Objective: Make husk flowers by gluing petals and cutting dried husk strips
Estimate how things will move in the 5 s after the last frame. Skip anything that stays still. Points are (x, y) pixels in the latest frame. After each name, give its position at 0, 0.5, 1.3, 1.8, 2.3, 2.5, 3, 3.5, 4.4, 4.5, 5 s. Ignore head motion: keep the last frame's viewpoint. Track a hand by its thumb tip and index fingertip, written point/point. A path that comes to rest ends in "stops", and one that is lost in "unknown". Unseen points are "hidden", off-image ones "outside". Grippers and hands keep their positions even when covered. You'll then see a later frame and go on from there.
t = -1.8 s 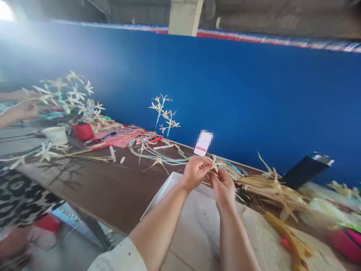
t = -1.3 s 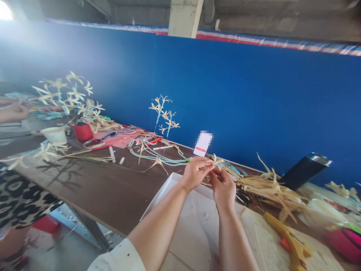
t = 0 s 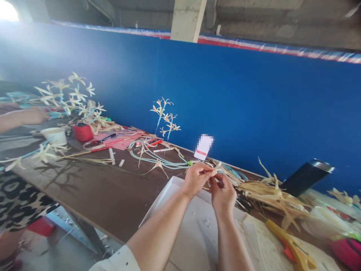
small husk flower on a thin stem: (215, 169) (214, 169) (216, 172) (216, 171) (216, 172) (216, 172) (216, 172) (215, 171) (207, 168) stops
left hand: (215, 171)/(214, 170) (213, 170)/(213, 169) (212, 172)/(215, 172) (214, 172)/(215, 173) (214, 174)/(216, 175) (214, 174)/(216, 175) (214, 174)/(216, 174) (214, 173)/(216, 175) (205, 170)/(205, 170) stops
right hand: (212, 175)/(213, 175) (212, 176)/(214, 171) (221, 173)/(223, 171) (220, 173)/(222, 171) (222, 172)/(224, 173) (223, 173)/(224, 174) (222, 173)/(223, 175) (221, 173)/(223, 175) (239, 171)/(239, 175) (245, 173)/(246, 176) (281, 207)/(282, 204)

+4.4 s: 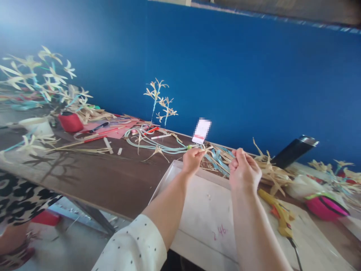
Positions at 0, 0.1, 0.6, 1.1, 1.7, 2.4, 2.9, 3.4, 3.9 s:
small dried husk petal strip: (239, 195) (239, 195) (239, 195) (239, 195) (236, 197) (244, 180) (238, 161) (219, 145) (220, 151)
right hand: (239, 148)/(238, 152) (246, 150)/(245, 153) (276, 176)/(276, 174) (253, 184)/(253, 181) (239, 196)/(240, 195) (247, 183)/(246, 184) (238, 165)/(240, 164) (215, 150)/(217, 148) (220, 156)/(220, 152)

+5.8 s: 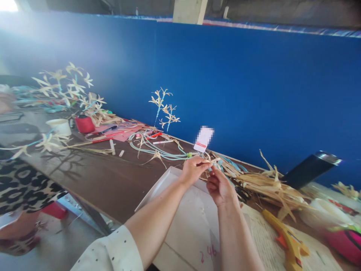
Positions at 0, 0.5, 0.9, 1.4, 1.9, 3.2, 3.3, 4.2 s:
small husk flower on a thin stem: (213, 162) (213, 165) (214, 166) (213, 164) (213, 164) (209, 157) (208, 156) (210, 162)
small dried husk petal strip: (213, 166) (218, 170) (219, 171) (215, 169) (215, 169) hidden hidden hidden
left hand: (212, 164)/(212, 164) (213, 167)/(214, 167) (212, 167)/(215, 168) (213, 165)/(212, 164) (213, 165)/(212, 164) (207, 160)/(209, 160) (206, 159)/(208, 160) (211, 164)/(211, 166)
right hand: (214, 167)/(214, 168) (219, 167)/(220, 166) (219, 168)/(220, 167) (218, 167)/(219, 167) (218, 166)/(219, 165) (197, 188)/(199, 191) (197, 184)/(199, 187) (222, 181)/(221, 180)

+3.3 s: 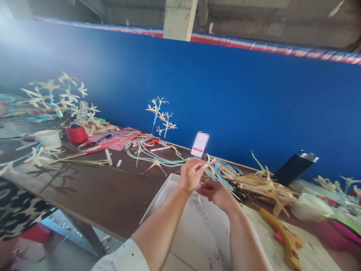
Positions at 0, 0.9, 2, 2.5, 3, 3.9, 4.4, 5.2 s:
yellow hot glue gun: (284, 234) (284, 234) (284, 234) (284, 234) (287, 229) (292, 217) (260, 205) (257, 203)
small husk flower on a thin stem: (209, 161) (211, 167) (214, 173) (214, 174) (216, 175) (215, 175) (217, 178) (218, 178)
left hand: (207, 165)/(208, 165) (212, 169)/(211, 170) (215, 174)/(214, 175) (216, 175)/(215, 176) (216, 176)/(214, 176) (217, 177)/(216, 178) stops
right hand: (199, 189)/(201, 191) (223, 185)/(222, 183) (217, 171)/(217, 171) (281, 217)/(281, 212) unknown

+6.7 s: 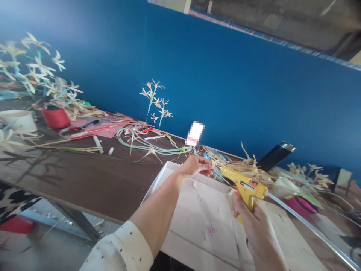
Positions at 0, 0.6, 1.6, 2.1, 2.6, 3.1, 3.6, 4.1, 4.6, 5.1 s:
yellow hot glue gun: (246, 186) (248, 186) (268, 203) (274, 208) (272, 212) stops
small husk flower on a thin stem: (214, 164) (214, 163) (213, 164) (213, 164) (212, 162) (208, 158) (213, 164) stops
left hand: (215, 166)/(213, 167) (215, 165)/(212, 165) (215, 165)/(213, 166) (215, 166)/(213, 167) (214, 164)/(211, 165) (210, 159)/(208, 159) (215, 165)/(213, 165) stops
right hand: (235, 193)/(237, 209) (238, 193)/(232, 192) unknown

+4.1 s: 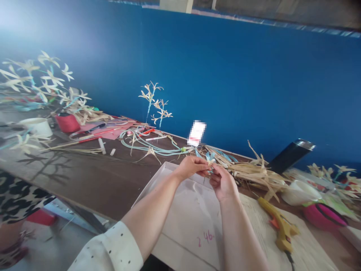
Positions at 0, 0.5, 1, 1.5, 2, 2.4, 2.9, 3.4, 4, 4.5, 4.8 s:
right hand: (213, 164)/(216, 169) (214, 165)/(215, 167) (213, 164)/(214, 165) (213, 164)/(215, 166) (213, 164)/(215, 167) (212, 165)/(215, 167) (212, 165)/(215, 167) (212, 165)/(212, 165) (215, 164)/(216, 161) (212, 165)/(213, 161) (212, 164)/(218, 155)

